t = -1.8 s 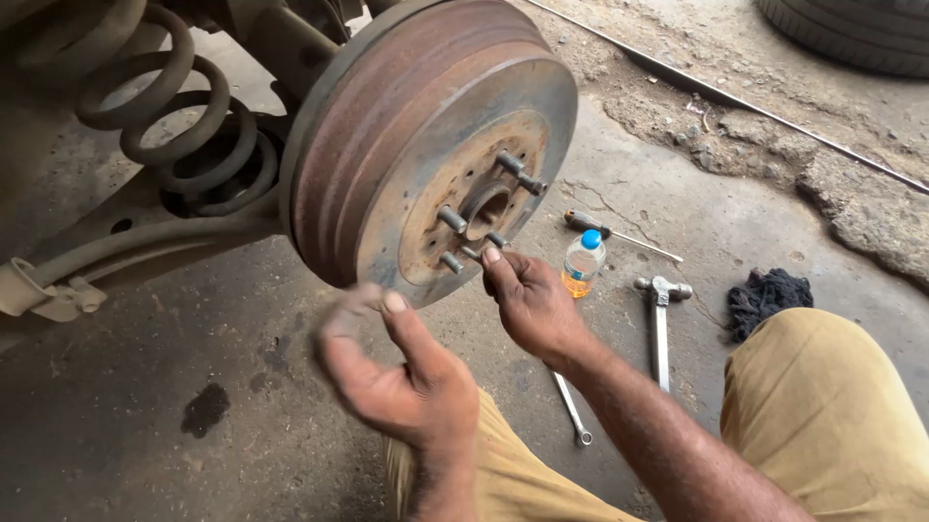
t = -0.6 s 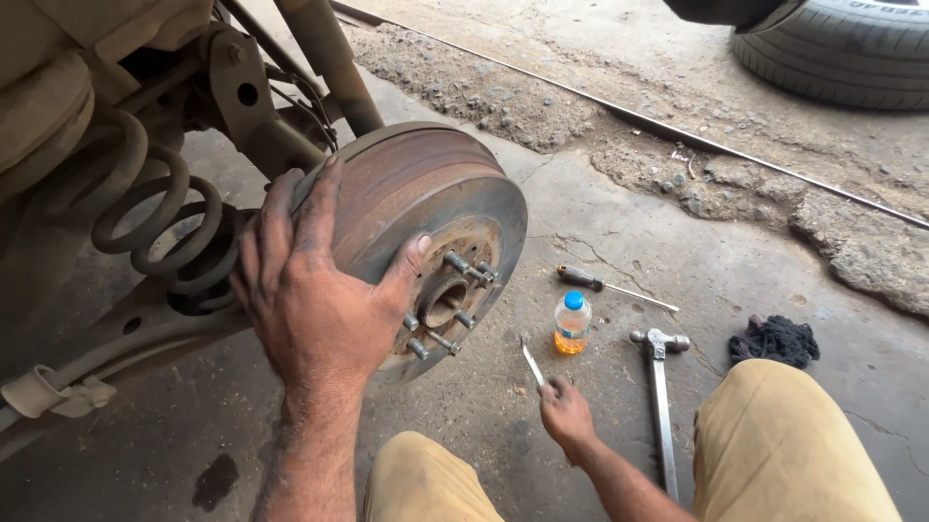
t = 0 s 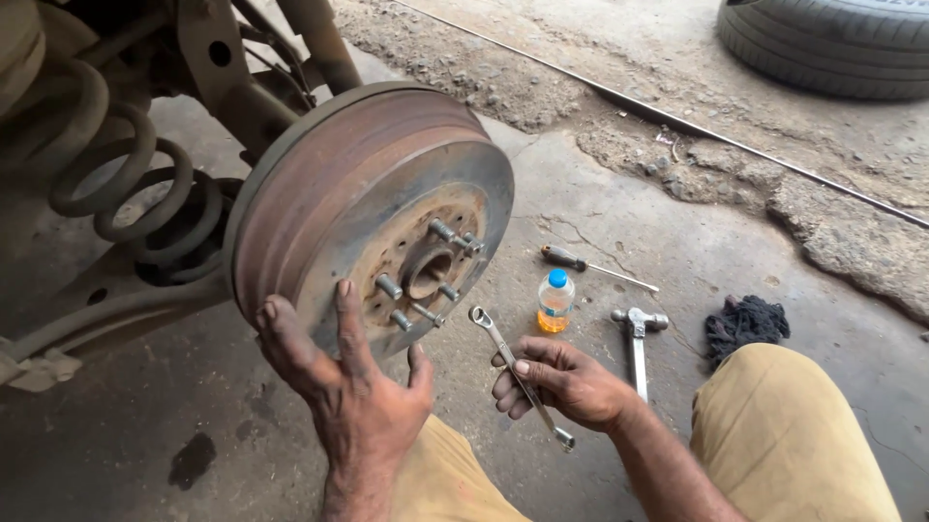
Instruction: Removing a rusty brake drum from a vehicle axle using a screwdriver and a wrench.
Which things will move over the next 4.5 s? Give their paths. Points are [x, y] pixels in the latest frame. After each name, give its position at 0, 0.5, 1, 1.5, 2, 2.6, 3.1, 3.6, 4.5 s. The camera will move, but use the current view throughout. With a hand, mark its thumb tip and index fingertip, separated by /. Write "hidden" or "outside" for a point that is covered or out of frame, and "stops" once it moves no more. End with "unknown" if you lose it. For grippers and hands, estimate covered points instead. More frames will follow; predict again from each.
silver offset ring wrench: [520, 377] [489, 366] [479, 356] [476, 339] [473, 347] [478, 313] [465, 344] [475, 294] [442, 360]
long steel bolt: [427, 313] [427, 313] [412, 321] [409, 322] [405, 323] [395, 324] [403, 318] stops
left hand: [415, 350]/[333, 285] [449, 353]/[314, 312] [435, 340]/[313, 314] [428, 335]/[313, 316] [422, 332]/[311, 319] [418, 336]/[308, 314] [419, 330]/[310, 316] stops
right hand: [518, 362]/[503, 369] [477, 351]/[474, 367] [463, 340]/[452, 341] [462, 334]/[457, 330] [459, 341]/[455, 339] [471, 322]/[464, 315] [455, 336]/[450, 335] [474, 307]/[465, 302] [442, 354]/[428, 361]

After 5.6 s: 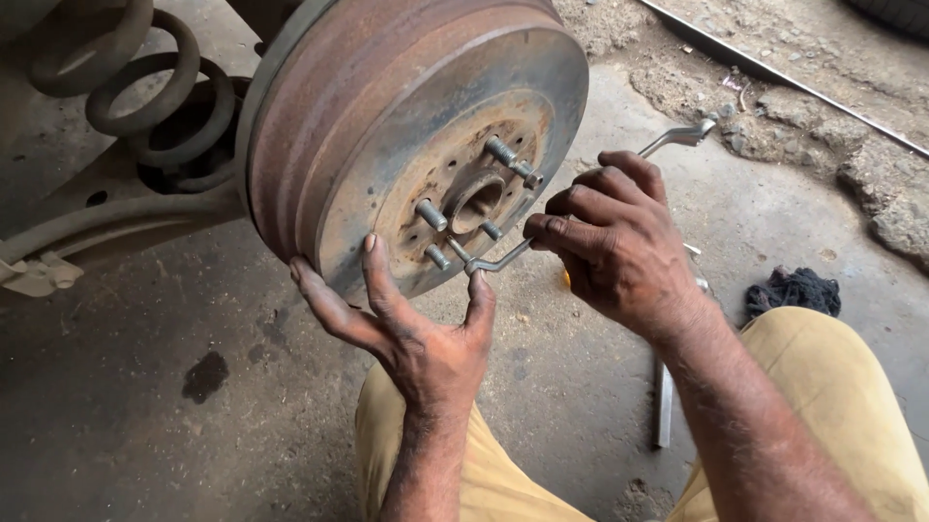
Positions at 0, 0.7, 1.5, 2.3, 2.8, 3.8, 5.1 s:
silver offset ring wrench: [588, 199] [562, 228] [499, 303] [524, 289] [463, 315] [558, 223] [517, 283]
left hand: [480, 275]/[366, 243] [479, 270]/[372, 240] [482, 277]/[378, 244] [477, 274]/[366, 243] [480, 277]/[343, 245] [468, 275]/[323, 253] [471, 273]/[319, 257]
right hand: [541, 240]/[526, 231] [537, 252]/[524, 241] [489, 301]/[478, 296] [502, 287]/[496, 282] [455, 335]/[445, 337] [538, 260]/[517, 244] [495, 281]/[490, 276]

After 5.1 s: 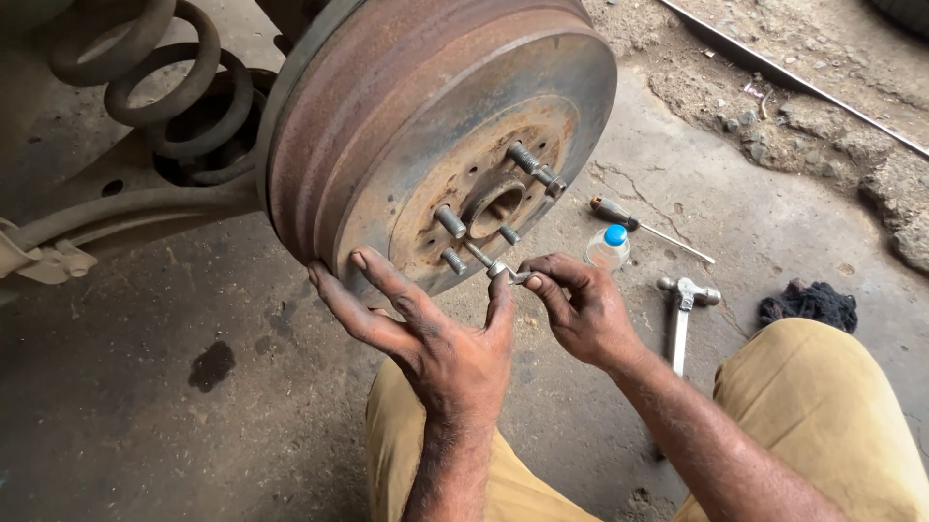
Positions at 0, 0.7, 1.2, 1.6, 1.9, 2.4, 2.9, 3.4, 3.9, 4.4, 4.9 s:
silver offset ring wrench: [549, 284] [515, 327] [478, 309] [468, 310] [508, 302] [533, 291] [548, 279] [552, 261] [557, 251] [518, 295] [468, 321]
right hand: [526, 282]/[519, 275] [506, 301]/[491, 310] [471, 332]/[460, 325] [482, 323]/[466, 325] [502, 295]/[494, 306] [517, 282]/[511, 276] [531, 280]/[526, 275] [533, 272]/[530, 266] [538, 266]/[536, 263] [509, 294]/[500, 303] [468, 330]/[461, 325]

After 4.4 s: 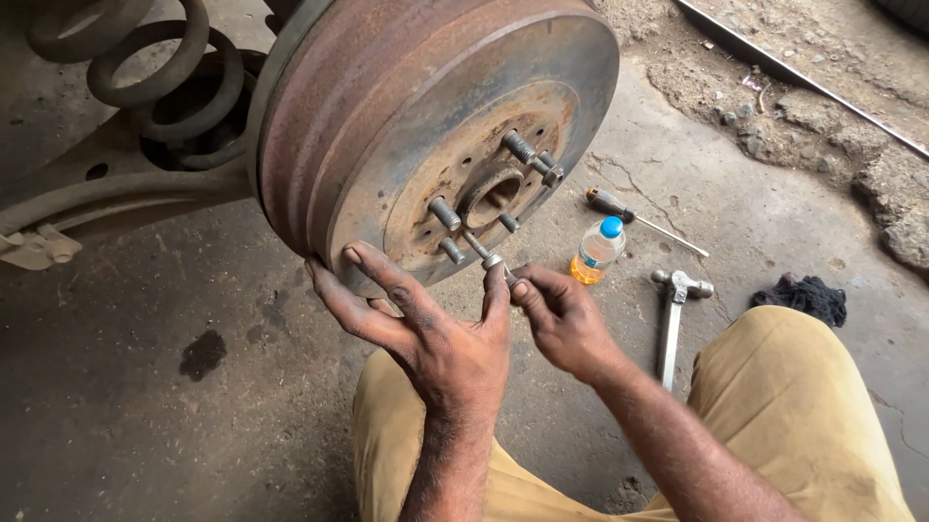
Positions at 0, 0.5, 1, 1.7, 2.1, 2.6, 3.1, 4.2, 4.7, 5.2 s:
silver offset ring wrench: [520, 290] [469, 316] [460, 319] [518, 299] [590, 235] [605, 203] [591, 208] [582, 215] [611, 226] [681, 139]
long steel bolt: [479, 248] [479, 250] [479, 251] [481, 247] [479, 258] [473, 255] [474, 244] [480, 237] [500, 243] hidden
left hand: [500, 272]/[349, 248] [502, 272]/[352, 248] [507, 272]/[358, 245] [508, 285]/[356, 240] [503, 281]/[353, 246] [500, 277]/[354, 248] [502, 275]/[357, 246] [508, 267]/[359, 240] [528, 283]/[365, 242] [573, 180]/outside
right hand: [511, 289]/[501, 298] [469, 325]/[462, 320] [475, 324]/[462, 316] [521, 307]/[511, 316] [559, 260]/[549, 245] [557, 249]/[564, 226] [556, 240]/[567, 228] [553, 236]/[577, 230] [581, 251]/[591, 237] [637, 162]/[650, 152]

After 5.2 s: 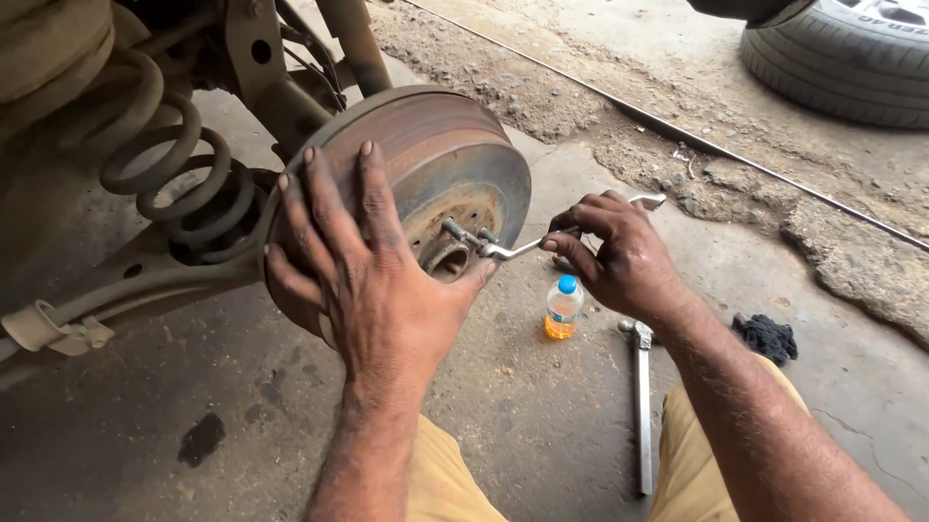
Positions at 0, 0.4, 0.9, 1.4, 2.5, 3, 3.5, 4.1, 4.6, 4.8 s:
silver offset ring wrench: [573, 229] [562, 216] [579, 190] [551, 240] [462, 270] [558, 230] [578, 195] [476, 305] [424, 347] [402, 334]
long steel bolt: [476, 242] [469, 235] [470, 241] [460, 246] [447, 249] [462, 244] [467, 238] [443, 245] [468, 238] [477, 238]
left hand: [491, 269]/[359, 146] [484, 254]/[357, 153] [489, 256]/[364, 161] [482, 250]/[375, 159] [485, 249]/[367, 162] [484, 260]/[359, 169] [479, 256]/[355, 175] [468, 252]/[333, 189] [385, 242]/[295, 198] [352, 196]/[301, 120]
right hand: [543, 248]/[554, 239] [530, 241]/[542, 229] [543, 229]/[554, 209] [532, 254]/[541, 249] [424, 362]/[406, 382] [555, 237]/[578, 229] [561, 215]/[590, 191] [477, 315]/[466, 338] [375, 462]/[372, 417] [332, 453]/[295, 413]

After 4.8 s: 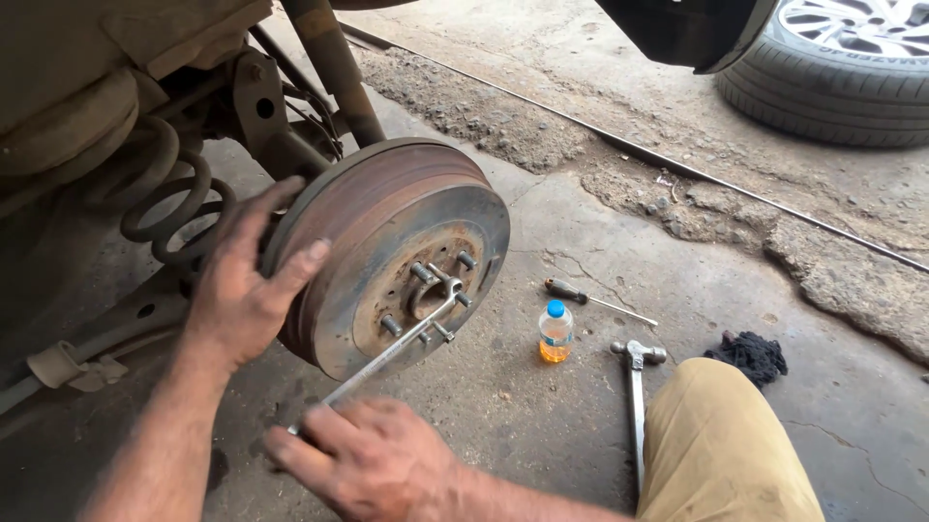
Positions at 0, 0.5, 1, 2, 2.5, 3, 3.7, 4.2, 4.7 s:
silver offset ring wrench: [373, 365] [528, 281] [410, 380] [389, 381] [534, 250] [453, 362] [442, 379] stops
long steel bolt: [441, 276] [450, 277] [443, 273] [444, 274] [447, 276] [442, 279] [444, 275] [436, 269] [466, 361]
left hand: [326, 246]/[282, 179] [335, 237]/[307, 204] [329, 244]/[295, 211] [330, 247]/[296, 215] [331, 248]/[301, 214] [333, 244]/[304, 215] [335, 246]/[307, 213] [341, 208]/[282, 204] [460, 220]/[429, 155]
right hand: [311, 476]/[276, 440] [570, 264]/[565, 268] [345, 466]/[345, 437] [329, 463]/[334, 450] [573, 212]/[578, 226] [451, 432]/[472, 403] [465, 332]/[476, 336] [441, 267]/[450, 281] [482, 362]/[483, 356]

